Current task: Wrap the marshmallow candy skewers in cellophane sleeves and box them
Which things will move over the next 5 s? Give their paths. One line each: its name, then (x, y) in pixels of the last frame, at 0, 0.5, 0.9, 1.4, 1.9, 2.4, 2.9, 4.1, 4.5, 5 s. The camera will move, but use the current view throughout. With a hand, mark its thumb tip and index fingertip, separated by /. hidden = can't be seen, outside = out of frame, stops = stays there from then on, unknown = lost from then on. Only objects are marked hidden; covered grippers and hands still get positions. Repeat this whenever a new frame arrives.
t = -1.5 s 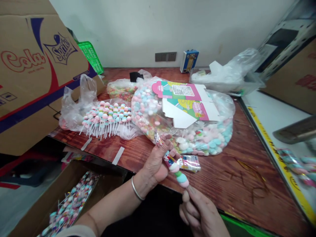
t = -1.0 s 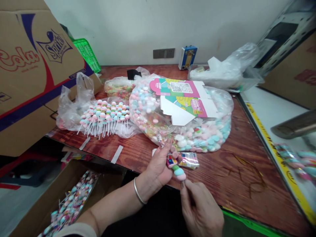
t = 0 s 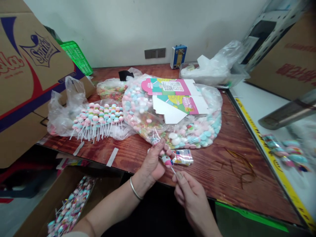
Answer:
marshmallow candy skewer: (163, 153) (165, 158) (165, 155) (165, 158) (168, 157) (171, 149) (173, 150) (182, 144) (193, 152) (203, 155)
printed cellophane sleeve: (160, 148) (162, 152) (163, 151) (164, 154) (168, 156) (171, 149) (173, 150) (182, 145) (191, 153) (203, 155)
gold twist tie: (217, 169) (217, 169) (217, 169) (217, 169) (217, 169) (217, 169) (217, 169) (217, 169) (224, 165) (188, 155)
left hand: (166, 139)/(166, 141) (160, 135)/(164, 141) (162, 136)/(165, 143) (156, 134)/(164, 141) (164, 138)/(169, 146) (177, 150)/(183, 154) (183, 156)/(190, 150) (185, 157)/(185, 163) (180, 154)/(182, 159) (183, 158)/(191, 160)
right hand: (177, 173)/(173, 183) (178, 172)/(175, 186) (177, 177)/(176, 183) (178, 175)/(176, 190) (178, 170)/(174, 183) (180, 168)/(175, 162) (180, 171)/(183, 159) (231, 173)/(221, 166) (228, 167)/(223, 168) (190, 161)/(187, 167)

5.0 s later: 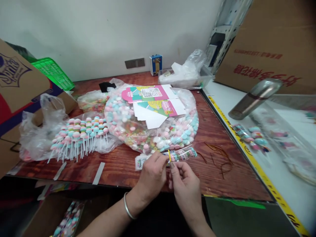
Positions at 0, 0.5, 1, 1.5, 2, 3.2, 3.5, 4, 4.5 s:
marshmallow candy skewer: (182, 155) (178, 147) (179, 145) (174, 144) hidden hidden hidden hidden hidden
printed cellophane sleeve: (182, 155) (178, 147) (179, 145) (174, 144) hidden hidden hidden hidden hidden
stack of cellophane sleeves: (142, 162) (142, 162) (142, 162) (142, 162) (142, 162) (151, 161) (151, 163) (139, 166) (148, 167)
printed cellophane sleeve: hidden hidden hidden hidden hidden hidden hidden (139, 171) (149, 169)
left hand: (165, 161)/(173, 161) (170, 157)/(170, 156) (172, 162)/(174, 157) (170, 159)/(176, 162) (157, 159)/(177, 171) (108, 200)/(106, 207) (144, 165)/(143, 159) (137, 173)/(138, 174) (137, 181)/(136, 178)
right hand: (170, 163)/(170, 169) (171, 161)/(171, 160) (176, 161)/(174, 163) (172, 165)/(168, 161) (180, 168)/(178, 170) (156, 160)/(154, 162) (156, 168)/(152, 164) unknown

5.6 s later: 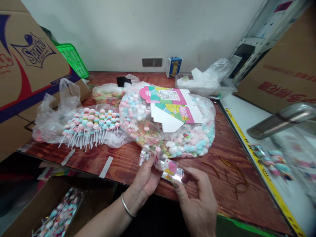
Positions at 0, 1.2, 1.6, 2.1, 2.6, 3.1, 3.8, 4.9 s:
printed cellophane sleeve: (163, 165) (89, 153) (110, 152) (139, 150) (154, 160) (158, 164) (166, 160) (168, 164)
marshmallow candy skewer: hidden (106, 119) (141, 144) (152, 159) (167, 177) (170, 180) (170, 165) (170, 170)
left hand: (157, 152)/(155, 152) (89, 147)/(87, 149) unknown
right hand: (175, 179)/(183, 171) (102, 126)/(107, 131) (153, 160)/(155, 154) unknown

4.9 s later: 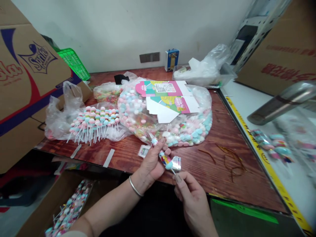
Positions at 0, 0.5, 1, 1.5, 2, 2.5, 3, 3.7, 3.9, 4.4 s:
printed cellophane sleeve: (160, 150) (166, 152) (168, 148) (177, 147) (176, 147) (179, 145) (175, 141) (198, 153) (198, 151) (195, 142)
marshmallow candy skewer: (162, 155) (165, 152) (169, 149) (178, 150) (177, 145) (179, 145) (175, 141) (198, 153) (198, 151) (194, 143)
gold twist tie: (208, 154) (208, 154) (208, 154) (208, 154) (208, 154) (206, 157) (204, 170) (184, 161) (183, 160) (183, 157)
left hand: (164, 139)/(163, 142) (173, 146)/(175, 151) (182, 160)/(188, 161) (184, 160)/(190, 159) (182, 158)/(183, 160) (175, 153)/(176, 155) (170, 149)/(170, 152) (183, 157)/(186, 157) (182, 156)/(187, 154) (188, 153)/(185, 155)
right hand: (177, 176)/(174, 183) (175, 172)/(174, 175) unknown

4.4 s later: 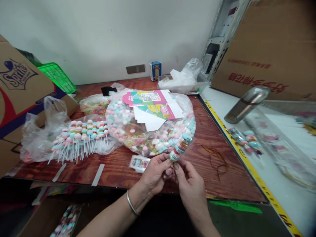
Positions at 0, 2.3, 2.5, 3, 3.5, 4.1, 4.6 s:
stack of cellophane sleeves: (141, 165) (145, 166) (147, 166) (151, 166) (161, 168) (153, 164) (158, 165)
right hand: (176, 164)/(175, 161) (157, 169)/(157, 163) (156, 174)/(160, 162) (156, 168)/(154, 162) (170, 172)/(169, 164) (171, 170)/(168, 161) (171, 162)/(169, 158)

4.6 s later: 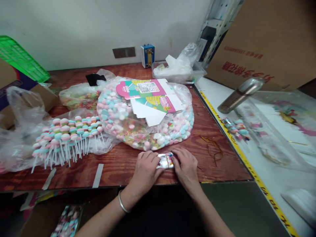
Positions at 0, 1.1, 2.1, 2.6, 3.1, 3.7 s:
stack of cellophane sleeves: (163, 161) (165, 162) (159, 166) stops
printed cellophane sleeve: hidden hidden (172, 159) (168, 178) (158, 174) (90, 168)
left hand: (163, 170)/(163, 160) (167, 169)/(164, 154) (178, 158)/(178, 150) (163, 167)/(158, 171) (153, 167)/(149, 170) (83, 166)/(86, 170)
right hand: (174, 155)/(171, 151) (170, 154)/(168, 152) (191, 157)/(189, 151) (183, 180)/(183, 192) (175, 186)/(173, 176) (111, 153)/(111, 153)

